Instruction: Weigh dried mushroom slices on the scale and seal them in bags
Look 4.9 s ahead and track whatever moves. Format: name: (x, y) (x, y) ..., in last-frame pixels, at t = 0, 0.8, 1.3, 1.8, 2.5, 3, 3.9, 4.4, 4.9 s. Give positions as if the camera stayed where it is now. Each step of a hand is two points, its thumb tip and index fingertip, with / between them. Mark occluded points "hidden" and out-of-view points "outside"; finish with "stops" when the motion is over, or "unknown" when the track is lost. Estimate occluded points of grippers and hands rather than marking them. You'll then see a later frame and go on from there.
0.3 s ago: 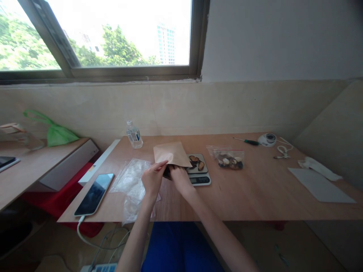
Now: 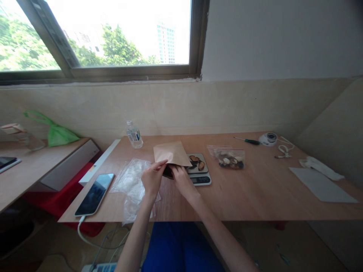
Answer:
tan dried mushroom slice: hidden (190, 174) (189, 168) stops
left hand: (165, 164)/(165, 160) (160, 161)/(160, 158) (159, 160)/(160, 158) (160, 163)/(161, 160) (162, 168)/(164, 164) (162, 168)/(164, 164) (163, 168)/(165, 165) (158, 167)/(160, 163) (157, 167)/(158, 163)
right hand: (175, 173)/(167, 165) (200, 185)/(194, 178) (196, 172)/(189, 171) (172, 178)/(164, 170) (167, 171)/(167, 170) (165, 174)/(160, 169) (170, 165)/(168, 156) (165, 164)/(162, 156) (169, 165)/(160, 156)

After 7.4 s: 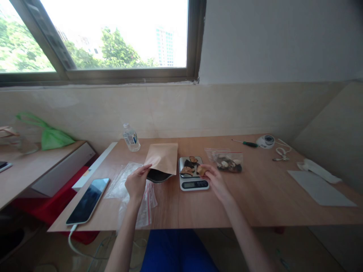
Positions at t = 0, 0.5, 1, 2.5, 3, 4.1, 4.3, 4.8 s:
large oval dried mushroom slice: (201, 171) hidden hidden (219, 179) stops
left hand: (148, 168)/(149, 165) (149, 168)/(150, 164) (149, 168)/(150, 164) (152, 167)/(152, 163) (152, 167)/(152, 164) (159, 163)/(159, 161) (158, 164)/(158, 161) (154, 162)/(153, 159)
right hand: (204, 171)/(202, 167) (201, 154)/(203, 159) (198, 155)/(199, 156) (215, 163)/(211, 163) (198, 154)/(195, 152) (165, 172)/(157, 167) (163, 171)/(158, 167) (197, 164)/(193, 158)

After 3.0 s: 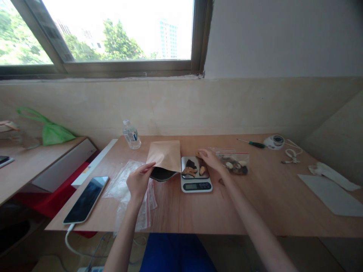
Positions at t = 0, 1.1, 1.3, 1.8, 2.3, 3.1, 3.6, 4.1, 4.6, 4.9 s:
clear zip bag with red seal: hidden hidden hidden hidden hidden hidden (140, 208) (136, 208) (158, 184) (173, 176)
clear empty zip bags: (141, 210) (141, 210) (141, 210) (141, 210) (141, 210) (141, 210) (141, 210) (137, 206) (155, 179) (170, 171)
small dried mushroom slice: (199, 156) hidden hidden hidden hidden (198, 147) stops
left hand: (152, 166)/(153, 163) (159, 163)/(159, 160) (158, 163)/(158, 160) (154, 161)/(153, 158) (153, 161)/(152, 158) (152, 167)/(154, 164) (149, 191)/(145, 185) (137, 196)/(135, 199) (163, 191)/(161, 187) (172, 185)/(171, 180)
right hand: (201, 153)/(197, 151) (165, 172)/(158, 166) (164, 171)/(158, 166) (200, 165)/(196, 158) (198, 157)/(193, 156) (223, 172)/(217, 169) (221, 179)/(219, 174) (226, 179)/(223, 175) (218, 181)/(213, 177) (180, 183)/(180, 174)

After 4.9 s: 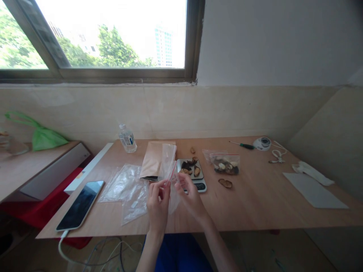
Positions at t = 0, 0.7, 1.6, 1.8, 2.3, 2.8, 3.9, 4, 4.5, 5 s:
clear zip bag with red seal: (169, 178) (217, 185) (202, 180) (182, 191) (173, 192) (178, 174) (176, 178) (176, 178) (177, 177) (181, 180)
clear empty zip bags: (167, 172) (144, 183) (146, 198) (142, 206) stops
bunch of dried mushroom slices: (191, 168) (191, 168) (191, 168) (191, 168) (191, 168) (191, 168) (189, 168) (189, 168) (195, 161) (185, 166)
left hand: (168, 186)/(167, 182) (144, 208)/(147, 199) (156, 204)/(159, 196) (177, 207)/(177, 192) (162, 189)/(161, 186) (168, 168)/(168, 165) (164, 168)/(167, 171) (165, 168)/(168, 172) (166, 167)/(168, 171) (168, 169)/(171, 171)
right hand: (176, 184)/(176, 175) (227, 181)/(225, 177) (209, 181)/(205, 178) (188, 189)/(183, 184) (192, 185)/(187, 179) (195, 173)/(196, 167) (182, 174)/(181, 164) (183, 173)/(182, 164) (191, 160)/(190, 158) (179, 164)/(181, 166)

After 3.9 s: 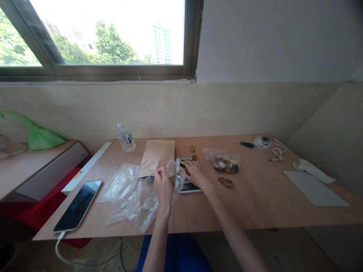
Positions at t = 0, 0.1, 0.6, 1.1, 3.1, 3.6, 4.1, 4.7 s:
clear zip bag with red seal: (175, 178) (175, 178) (176, 176) (180, 180) (182, 179) (188, 190) stops
bunch of dried mushroom slices: (188, 167) (188, 167) (194, 159) (183, 165) (183, 183) (191, 193) (188, 193) (187, 194)
left hand: (163, 167)/(166, 171) (164, 167)/(167, 171) (165, 166)/(167, 171) (167, 168)/(170, 171) (168, 177)/(168, 179) (180, 186)/(185, 185) (174, 181)/(179, 179) (173, 182)/(177, 181)
right hand: (182, 173)/(181, 163) (182, 172)/(181, 163) (190, 159)/(189, 157) (177, 163)/(180, 165) (194, 176)/(190, 168) (193, 179)/(186, 171) (199, 179)/(190, 180) (205, 179)/(202, 178)

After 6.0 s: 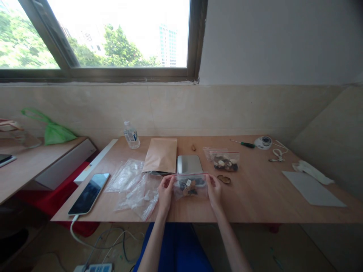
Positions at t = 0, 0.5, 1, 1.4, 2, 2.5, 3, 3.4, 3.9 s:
left hand: (174, 179)/(174, 178) (177, 179)/(177, 178) (176, 180)/(177, 179) (180, 181)/(181, 178) (179, 181)/(180, 179) (181, 181)/(182, 180) (182, 182)/(182, 182) (183, 183)/(183, 183) (184, 182)/(185, 182)
right hand: (208, 176)/(204, 176) (203, 176)/(202, 177) (204, 177)/(203, 177) (201, 178)/(200, 177) (201, 179)/(201, 179) (196, 180)/(196, 178) (196, 180)/(196, 181) (192, 181)/(191, 181) (190, 181)/(189, 181)

